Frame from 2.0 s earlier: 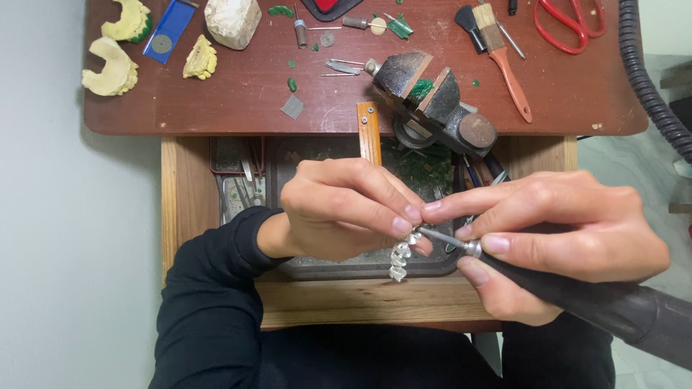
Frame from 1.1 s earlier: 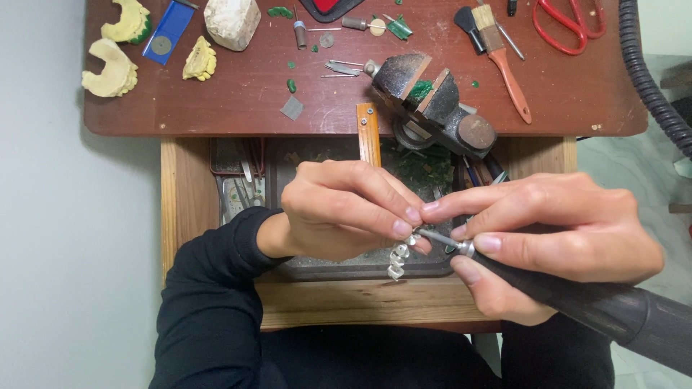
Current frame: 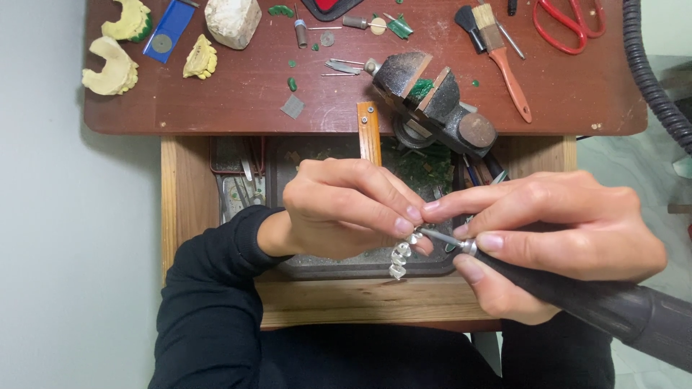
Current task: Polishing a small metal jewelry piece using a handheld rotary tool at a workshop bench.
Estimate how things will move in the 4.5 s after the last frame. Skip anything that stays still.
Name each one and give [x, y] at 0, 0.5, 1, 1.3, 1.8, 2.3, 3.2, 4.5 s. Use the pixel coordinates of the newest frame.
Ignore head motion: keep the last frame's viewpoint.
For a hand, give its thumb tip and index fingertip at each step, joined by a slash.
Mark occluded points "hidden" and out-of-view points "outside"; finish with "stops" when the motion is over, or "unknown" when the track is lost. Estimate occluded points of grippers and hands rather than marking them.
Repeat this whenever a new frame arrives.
silver dental grill: [402, 250] [403, 249] [402, 239] [403, 244] [404, 246] [403, 245] [414, 208] [418, 201]
black handheld rotary tool: [582, 299] [585, 299] [593, 290] [584, 294] [583, 296] [585, 298] [590, 281] [576, 263]
left hand: [409, 239]/[408, 227] [409, 239]/[405, 227] [419, 239]/[405, 217] [423, 245]/[406, 220] [419, 243]/[407, 221] [421, 246]/[404, 221] [408, 221]/[421, 201] [409, 211]/[416, 191]
right hand: [450, 252]/[489, 247] [454, 259]/[491, 247] [474, 249]/[508, 246] [457, 253]/[496, 244] [459, 253]/[495, 247] [458, 252]/[497, 247] [471, 256]/[506, 240] [450, 237]/[479, 225]

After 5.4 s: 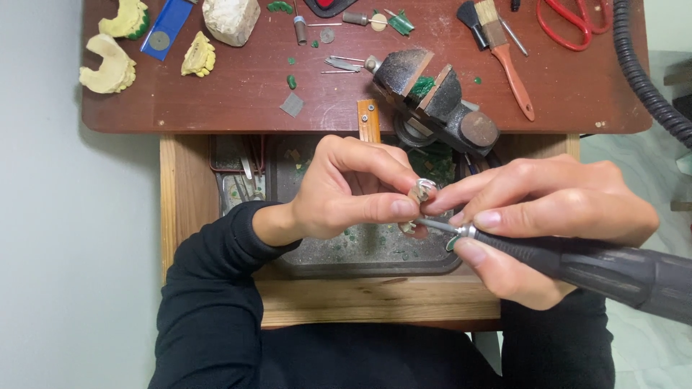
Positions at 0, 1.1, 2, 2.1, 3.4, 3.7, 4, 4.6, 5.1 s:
silver dental grill: [418, 202] [419, 204] [422, 197] [422, 197] [423, 198] [424, 197] [424, 196] [426, 188] [427, 190]
black handheld rotary tool: [583, 265] [581, 285] [591, 273] [590, 273] [586, 259] [583, 245] stops
left hand: [410, 213]/[420, 193] [411, 213]/[423, 194] [411, 205]/[416, 189] [411, 205]/[415, 189] [410, 205]/[419, 189] [411, 204]/[419, 190] [412, 203]/[420, 190] stops
right hand: [460, 240]/[486, 228] [458, 244]/[487, 236] [476, 236]/[503, 223] [475, 237]/[502, 224] [465, 229]/[490, 214] [464, 219]/[490, 208] [465, 216]/[489, 204] [463, 211]/[494, 200] [462, 213]/[486, 201]

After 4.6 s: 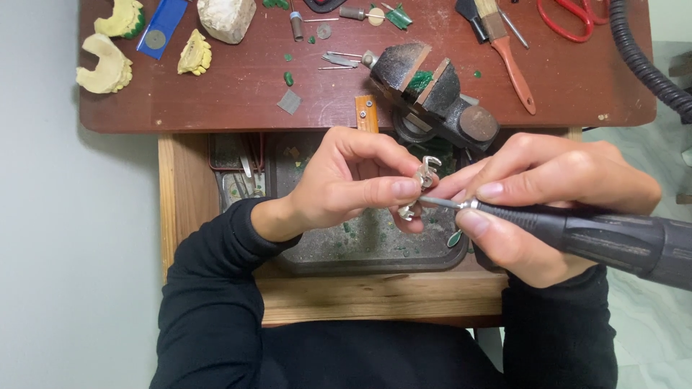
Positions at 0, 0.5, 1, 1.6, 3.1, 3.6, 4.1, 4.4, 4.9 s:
silver dental grill: [424, 185] [425, 186] [399, 218] [405, 243] [407, 243] [401, 231] stops
black handheld rotary tool: [585, 234] [583, 236] [607, 279] [588, 291] [590, 285] [600, 283] [586, 287] stops
left hand: [410, 193]/[419, 180] [412, 195]/[420, 182] [403, 225]/[411, 194] [411, 229]/[415, 214] stops
right hand: [461, 207]/[492, 195] [460, 209]/[484, 197] [501, 248]/[530, 233] [455, 250]/[493, 242] [460, 245]/[498, 239] [484, 249]/[521, 236] [457, 241]/[489, 236] [455, 247]/[494, 241] [452, 246]/[488, 240]

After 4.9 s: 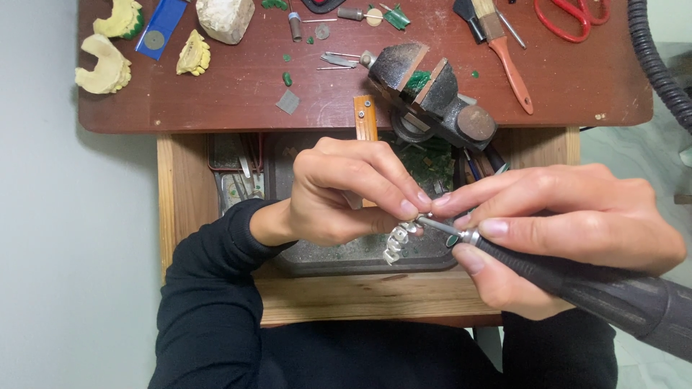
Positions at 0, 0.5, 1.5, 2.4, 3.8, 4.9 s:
silver dental grill: [400, 234] [403, 237] [404, 245] stops
black handheld rotary tool: [583, 287] [584, 290] [587, 292] [597, 295] stops
left hand: [410, 223]/[409, 211] [410, 227]/[412, 215] [405, 227]/[411, 228] stops
right hand: [451, 245]/[487, 239] [455, 241]/[491, 241] [458, 257]/[489, 248] [482, 253]/[508, 251] [479, 256]/[507, 247] [472, 260]/[504, 248]

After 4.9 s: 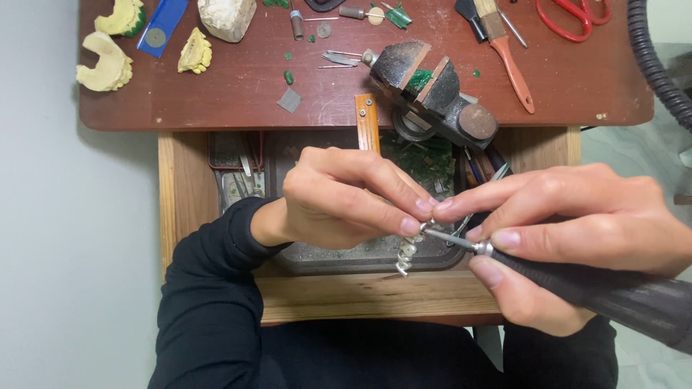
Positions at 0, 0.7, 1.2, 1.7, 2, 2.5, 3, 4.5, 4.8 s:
silver dental grill: [409, 245] [409, 244] [404, 244] [400, 234] [399, 234] [407, 243] [405, 242] stops
black handheld rotary tool: [595, 292] [592, 289] [591, 291] [587, 279] [599, 277] [603, 290] [586, 297] [591, 269] [595, 270]
left hand: [412, 229]/[414, 226] [406, 226]/[411, 232] [403, 225]/[410, 223] [416, 225]/[410, 210] [420, 227]/[409, 212] [409, 230]/[410, 222] [408, 229]/[409, 219] [417, 230]/[402, 211] [420, 231]/[403, 213]
right hand: [473, 258]/[506, 246] [471, 258]/[500, 246] [473, 254]/[503, 241] [462, 252]/[502, 234] [491, 247]/[521, 236] [502, 252]/[524, 245] [470, 239]/[502, 244] [479, 238]/[508, 222] [482, 237]/[514, 221]

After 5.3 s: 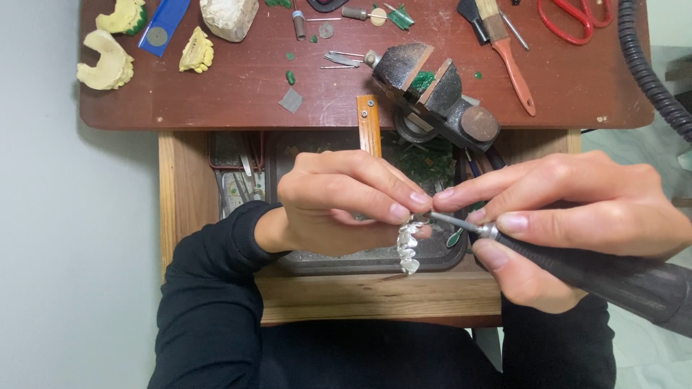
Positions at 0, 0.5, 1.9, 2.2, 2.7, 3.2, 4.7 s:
black handheld rotary tool: [596, 274] [596, 276] [600, 275] [608, 269] [598, 266] [599, 261] [608, 246]
left hand: [423, 240]/[405, 216] [419, 235]/[412, 217] [421, 241]/[408, 220] [417, 243]/[409, 221] [417, 247]/[406, 229] [421, 249]/[406, 231] [414, 240]/[419, 215]
right hand: [480, 241]/[511, 230] [482, 243]/[514, 232] [483, 238]/[515, 230] [505, 244]/[531, 228] [489, 239]/[511, 230] [490, 241]/[512, 228] [497, 239]/[522, 226]

